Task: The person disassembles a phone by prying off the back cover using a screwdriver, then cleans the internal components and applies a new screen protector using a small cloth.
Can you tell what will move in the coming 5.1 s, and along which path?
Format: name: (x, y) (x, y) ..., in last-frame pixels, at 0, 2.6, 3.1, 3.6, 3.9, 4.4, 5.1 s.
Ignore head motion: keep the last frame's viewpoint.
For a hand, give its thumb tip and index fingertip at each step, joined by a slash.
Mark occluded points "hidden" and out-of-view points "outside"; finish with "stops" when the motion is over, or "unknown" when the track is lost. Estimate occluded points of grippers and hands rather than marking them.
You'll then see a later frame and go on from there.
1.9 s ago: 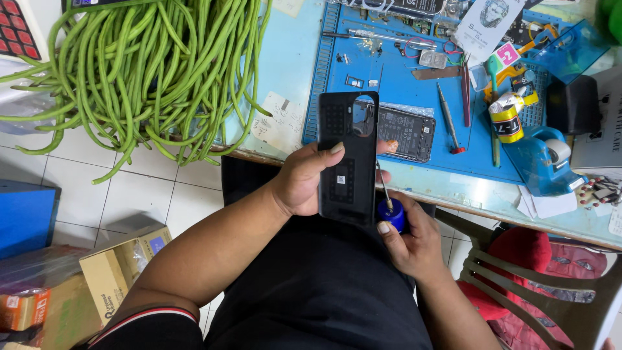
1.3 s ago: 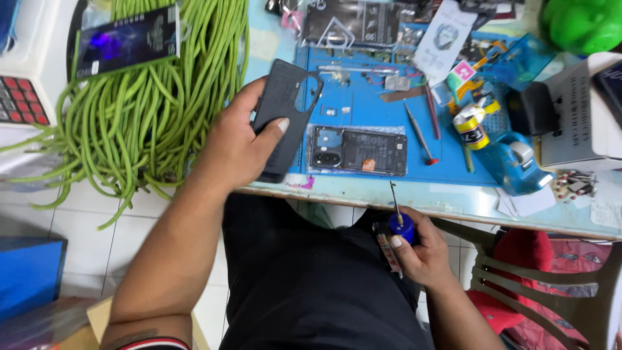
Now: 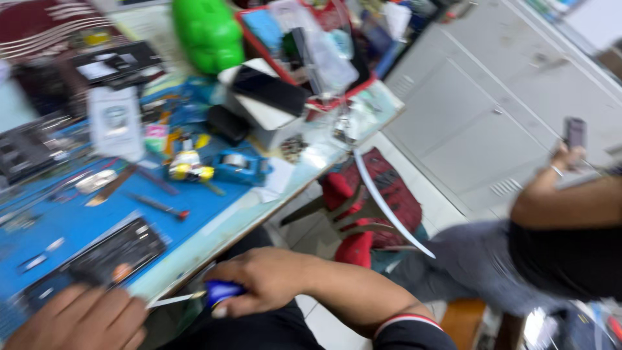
blue electric rotary tool: (224, 292) hidden (272, 254) (305, 219) (305, 163) (179, 125) (184, 150)
right hand: (224, 316)/(206, 283) (263, 258)/(247, 243) (275, 268)/(262, 248) (316, 199)/(300, 194) (310, 158)/(308, 136) (184, 136)/(183, 104) (219, 122)/(227, 109)

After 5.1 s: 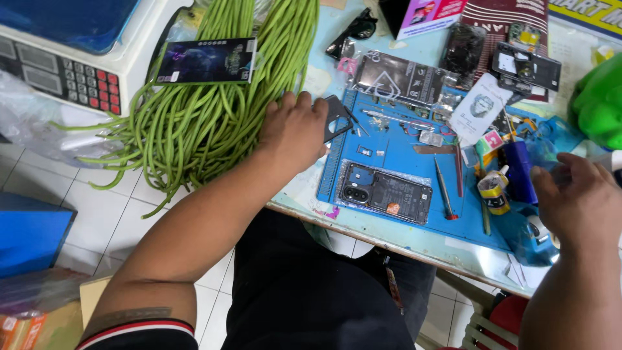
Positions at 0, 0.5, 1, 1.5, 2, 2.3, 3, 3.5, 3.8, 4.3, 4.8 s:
blue phone back cover with black inside: (319, 126) (356, 133) (423, 144) (434, 196) (378, 203) (372, 199) (371, 198) (371, 198) (370, 197) (377, 195) (377, 192)
right hand: (539, 177)/(557, 174) (484, 216)/(487, 201) (482, 240)/(517, 182) (437, 233)/(452, 189) (392, 239)/(392, 205) (389, 234)/(388, 202) (386, 231)/(386, 201) (387, 230)/(386, 200) (384, 227)/(385, 199) (377, 216)/(378, 195) (379, 216)/(368, 193)

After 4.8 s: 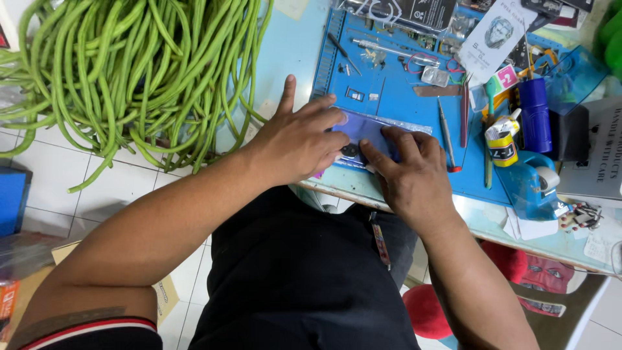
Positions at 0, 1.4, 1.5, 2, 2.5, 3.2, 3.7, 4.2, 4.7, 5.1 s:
blue phone back cover with black inside: (374, 138) (392, 149) (402, 148) (379, 141) (382, 143) (403, 141) (403, 140) (421, 185) (427, 189) (440, 199)
smartphone: (374, 140) (374, 140) (374, 140) (374, 140) (383, 144) (403, 145) (403, 143) (423, 192) (429, 194) (441, 205)
bubble wrap sleeve: (389, 126) (389, 126) (389, 126) (389, 126) (387, 150) (403, 147) (399, 142) (449, 232) (455, 234) (466, 242)
left hand: (336, 154)/(338, 142) (321, 158)/(341, 115) (326, 161)/(348, 113) (331, 159)/(351, 120) (340, 162)/(353, 117) (393, 156)/(405, 138) (399, 159)/(417, 134) (391, 186)/(417, 181) (397, 193)/(429, 176) (423, 215)/(446, 200)
right hand: (375, 168)/(363, 141) (330, 155)/(338, 139) (334, 153)/(339, 131) (373, 165)/(401, 126) (410, 186)/(420, 145) (419, 178)/(432, 156) (420, 171)/(435, 155) (442, 213)/(469, 196) (444, 216)/(470, 206) (448, 222)/(470, 211)

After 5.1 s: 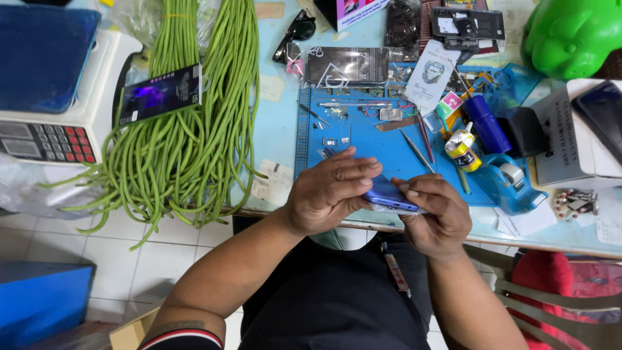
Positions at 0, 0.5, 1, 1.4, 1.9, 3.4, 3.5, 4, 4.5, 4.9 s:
smartphone: (379, 192) (384, 196) (380, 195) (374, 183) (402, 164) (379, 181) (377, 189) (397, 196) (464, 174) (387, 176)
bubble wrap sleeve: (387, 207) (393, 205) (383, 201) (374, 184) (402, 163) (375, 147) (365, 138) (331, 98) (338, 147) (331, 176)
left hand: (373, 205)/(371, 184) (375, 204)/(376, 190) (372, 196)/(377, 181) (390, 162)/(390, 131) (356, 203)/(371, 175) (369, 116)/(369, 131) (366, 95)/(362, 113) (286, 36)/(297, 41) (302, 122)/(312, 124) (311, 162)/(303, 169)
right hand: (395, 206)/(409, 194) (396, 206)/(414, 193) (402, 207)/(395, 179) (414, 184)/(404, 169) (480, 166)/(424, 140) (420, 166)/(361, 169) (416, 171)/(356, 170) (432, 181)/(372, 173) (485, 191)/(448, 154) (398, 190)/(392, 175)

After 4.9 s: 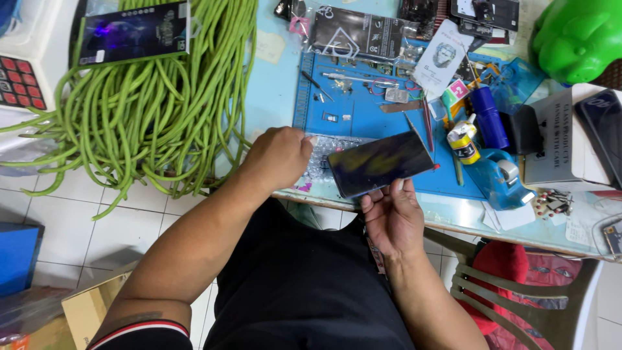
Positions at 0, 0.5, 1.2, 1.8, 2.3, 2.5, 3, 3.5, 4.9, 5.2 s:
smartphone: (381, 163) (423, 140) (411, 158) (355, 152) (345, 152) (350, 149) stops
bubble wrap sleeve: (330, 157) (340, 161) (343, 157) (352, 170) stops
black and green screen protector package: (134, 33) (134, 33) (134, 33) (134, 33) (134, 33) (134, 33) (129, 9) (245, 85) (265, 69) (270, 82)
left hand: (311, 140)/(301, 147) (311, 187)/(322, 139) (322, 132)/(319, 127) (321, 182)/(342, 117) (310, 183)/(319, 129) (195, 90)/(172, 6) (161, 69)/outside (240, 143)/(275, 43) outside (197, 9)/(264, 27)
right hand: (401, 181)/(396, 165) (431, 166)/(434, 153) (421, 187)/(430, 174) (382, 177)/(373, 167) (430, 209)/(413, 200) (438, 210)/(421, 207) (423, 210)/(412, 198) (342, 167)/(337, 158) (308, 177)/(315, 162) (300, 162)/(310, 157)

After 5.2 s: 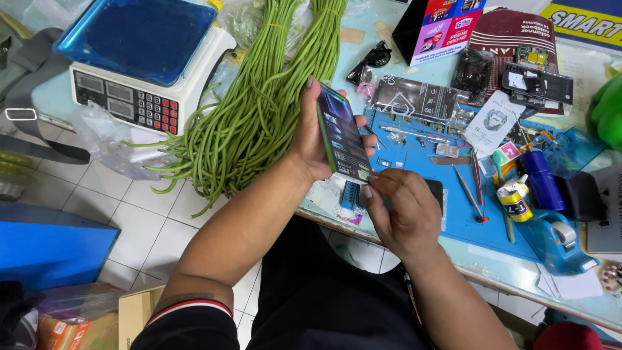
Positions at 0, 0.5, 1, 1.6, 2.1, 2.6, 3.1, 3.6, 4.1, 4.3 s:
black and green screen protector package: (343, 132) (354, 150) (350, 151) (356, 151) (350, 154) (339, 157) (343, 164) (347, 147) (360, 170) (359, 173)
left hand: (306, 82)/(345, 95) (329, 91)/(341, 107) (337, 98)/(359, 109) (348, 105)/(366, 105) (323, 105)/(350, 111) (301, 114)/(344, 103) (304, 123)/(347, 109) (354, 197)/(370, 101) (355, 201)/(381, 130) (354, 200)/(376, 133)
right hand: (365, 187)/(375, 182) (380, 188)/(381, 171) (366, 206)/(371, 189) (361, 210)/(368, 197) (385, 203)/(389, 200) (381, 206)/(381, 206) (385, 207)/(383, 207) (399, 198)/(401, 177) (379, 186)/(380, 173) (379, 184)/(377, 178)

